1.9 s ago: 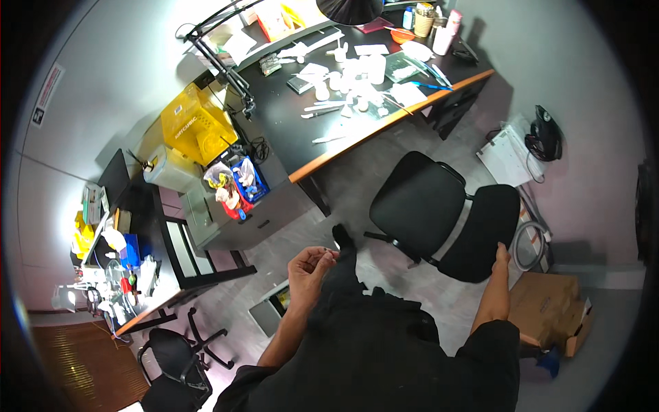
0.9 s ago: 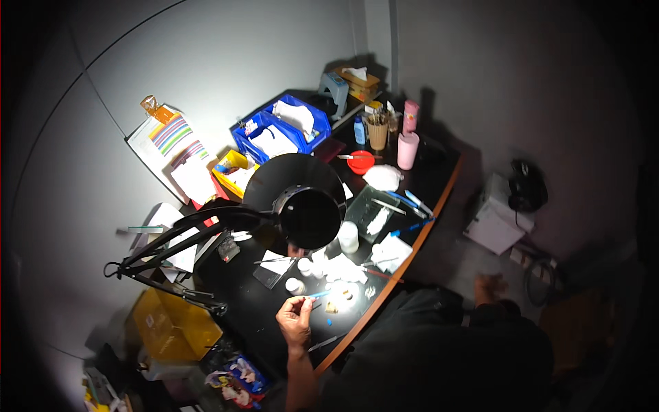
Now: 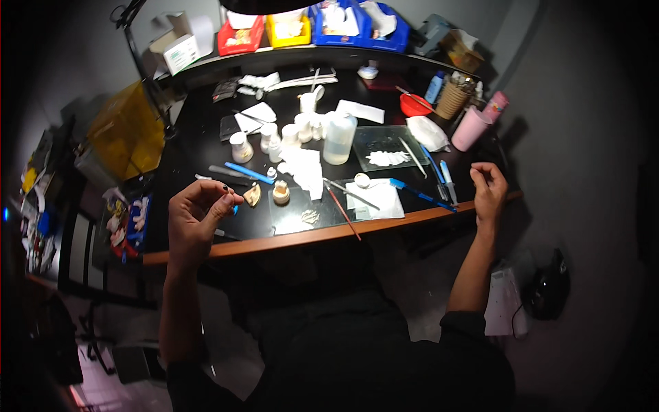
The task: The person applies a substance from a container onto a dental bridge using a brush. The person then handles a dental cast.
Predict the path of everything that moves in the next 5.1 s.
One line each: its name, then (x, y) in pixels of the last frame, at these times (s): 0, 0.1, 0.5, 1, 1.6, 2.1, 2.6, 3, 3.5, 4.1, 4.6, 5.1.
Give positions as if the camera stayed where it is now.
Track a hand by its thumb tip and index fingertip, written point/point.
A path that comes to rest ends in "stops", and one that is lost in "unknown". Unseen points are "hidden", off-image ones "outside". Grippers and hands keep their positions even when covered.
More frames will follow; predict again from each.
small dental bridge piece on a die: (227, 190) (227, 204) (243, 245) (216, 228) (214, 228) (218, 228) (220, 231) (234, 227) (280, 221) (286, 225) (288, 217) (301, 220)
thin red-handled brush: (343, 211) (343, 211) (343, 211) (343, 211) (343, 211) (343, 211) (343, 211) (343, 211) (343, 211) (348, 216) (338, 166) (312, 162)
left hand: (230, 193)/(230, 194) (229, 209)/(229, 208) (235, 246)/(233, 243) (210, 229)/(209, 226) (209, 225)/(213, 225) (213, 227)/(213, 224) (216, 229)/(214, 227) (231, 227)/(230, 225) (282, 226)/(279, 221) (286, 228)/(282, 226) (287, 221)/(283, 217) (295, 228)/(291, 221)
right hand: (473, 169)/(472, 166) (466, 179)/(465, 176) (468, 179)/(468, 176) (502, 166)/(509, 137) (498, 162)/(499, 130) (499, 162)/(499, 130) (498, 163)/(499, 132) (507, 148)/(513, 123) (378, 200)/(370, 195) (359, 224)/(354, 216) (328, 175)/(331, 164) (303, 177)/(306, 173)

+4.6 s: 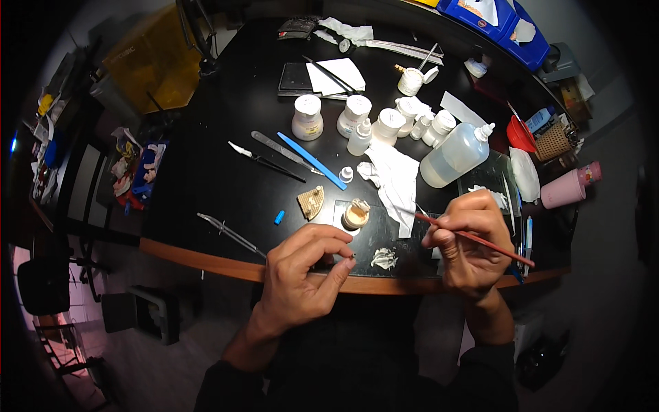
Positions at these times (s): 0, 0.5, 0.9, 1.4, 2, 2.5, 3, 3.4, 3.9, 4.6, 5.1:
small dental bridge piece on a die: (352, 255) (366, 260) (366, 262) (363, 262) (363, 264) (363, 263) (356, 258) (344, 249) (341, 205) (386, 147) (387, 155)
thin red-handled brush: (465, 236) (421, 200) (427, 201) (417, 207) (412, 213) (413, 214) (432, 216) (414, 252) (433, 249) (453, 214) (447, 217)
small open jar of beige paste: (355, 215) (355, 215) (355, 215) (357, 232) (359, 237) stops
left hand: (349, 259)/(346, 254) (355, 266)/(353, 258) (355, 268)/(352, 260) (350, 269)/(351, 259) (352, 269)/(351, 259) (352, 268)/(350, 259) (345, 259)/(346, 254) (337, 252)/(333, 248) (337, 213)/(337, 205) (382, 157)/(389, 157) (384, 166)/(391, 168)
right hand: (438, 229)/(449, 216) (394, 208)/(399, 203) (399, 209)/(402, 203) (385, 220)/(392, 213) (375, 224)/(386, 219) (376, 225)/(385, 221) (419, 223)/(422, 211) (400, 252)/(413, 244) (417, 234)/(438, 235) (429, 196)/(451, 202) (419, 197)/(441, 204)

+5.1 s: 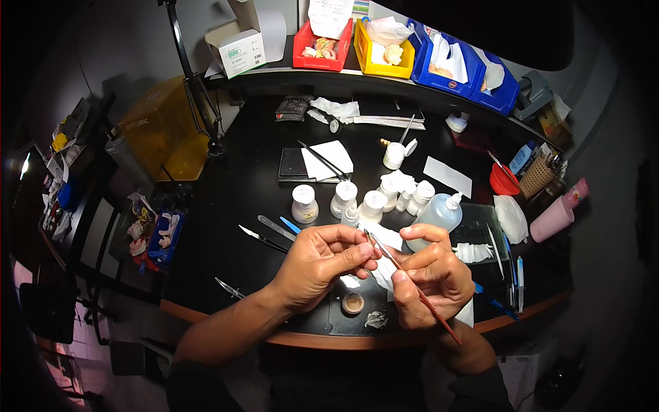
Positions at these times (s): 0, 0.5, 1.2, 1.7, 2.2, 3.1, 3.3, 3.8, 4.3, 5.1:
small dental bridge piece on a die: (368, 237) (370, 241) (372, 248) stops
thin red-handled brush: (413, 284) (419, 288) (430, 290) (434, 295) stops
right hand: (393, 269)/(410, 274) (398, 272)/(414, 278) (415, 281)/(425, 279) (413, 284)/(426, 282) stops

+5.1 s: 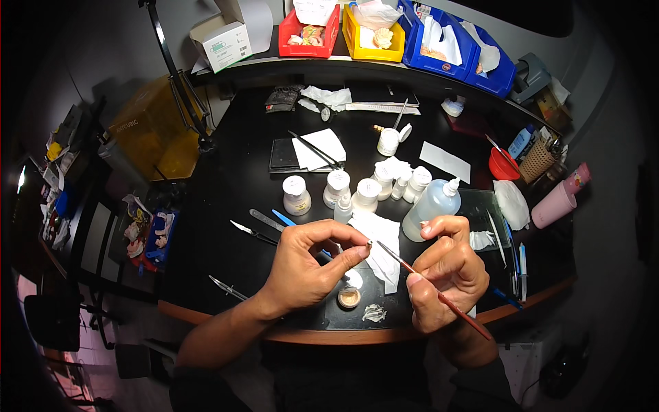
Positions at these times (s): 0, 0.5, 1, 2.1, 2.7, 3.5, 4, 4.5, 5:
small dental bridge piece on a die: (369, 244) (368, 243) (369, 244) (370, 245) (351, 217) (351, 208) (339, 191) stops
thin red-handled brush: (432, 288) (434, 287) (437, 291) (438, 292) (438, 283) (411, 296) (387, 289) (384, 297) (381, 298)
left hand: (361, 252)/(362, 245) (361, 249)/(366, 241) (360, 250)/(365, 242) (362, 252)/(366, 243) (344, 225)/(345, 218) (343, 223)/(344, 212) (333, 209)/(331, 197) stops
right hand: (411, 275)/(428, 276) (415, 274)/(428, 275) (416, 277)/(430, 277) (416, 279)/(431, 280) (416, 280)/(432, 277) (390, 295)/(400, 290) (368, 290)/(366, 281) (357, 295)/(367, 291) (356, 289)/(366, 291)

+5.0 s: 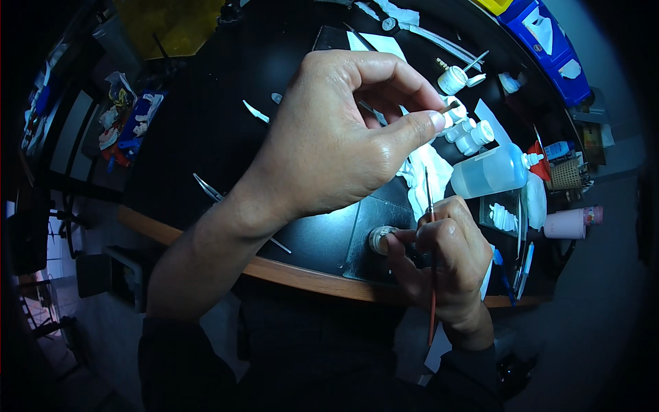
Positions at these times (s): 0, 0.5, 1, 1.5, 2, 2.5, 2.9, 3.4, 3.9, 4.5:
small dental bridge piece on a die: (450, 106) (445, 94) (437, 86) (430, 92) (434, 97) (435, 91) (437, 134) (438, 166) (437, 168) (431, 172)
thin red-handled brush: (432, 255) (425, 301) (474, 293) (472, 220) (450, 229) (452, 226) (519, 250) (485, 256) (486, 256) (490, 254)
left hand: (429, 126)/(430, 110) (429, 118)/(431, 101) (424, 109)/(425, 92) (416, 115)/(418, 96) (416, 119)/(421, 99) (419, 115)/(424, 95) (429, 151)/(425, 143) (434, 179)/(433, 167) (430, 178)/(435, 168) (423, 177)/(430, 167)
right hand: (399, 234)/(419, 242) (383, 310)/(411, 298) (435, 309)/(442, 297) (424, 232)/(427, 230) (407, 240)/(411, 243) (410, 237)/(413, 241) (501, 239)/(506, 225) (468, 238)/(484, 226) (470, 236)/(486, 229) (476, 235)/(488, 225)

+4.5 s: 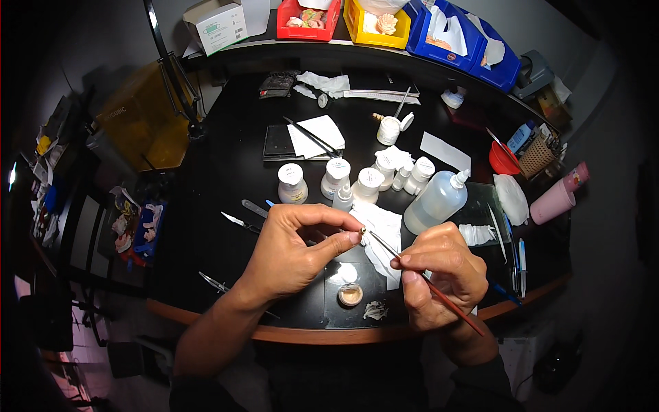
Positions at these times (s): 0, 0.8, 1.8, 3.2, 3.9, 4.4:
right hand: (410, 269)/(408, 260) (411, 271)/(408, 263) (408, 269)/(408, 261) (395, 270)/(398, 260) (402, 269)/(401, 262) (403, 269)/(402, 262)

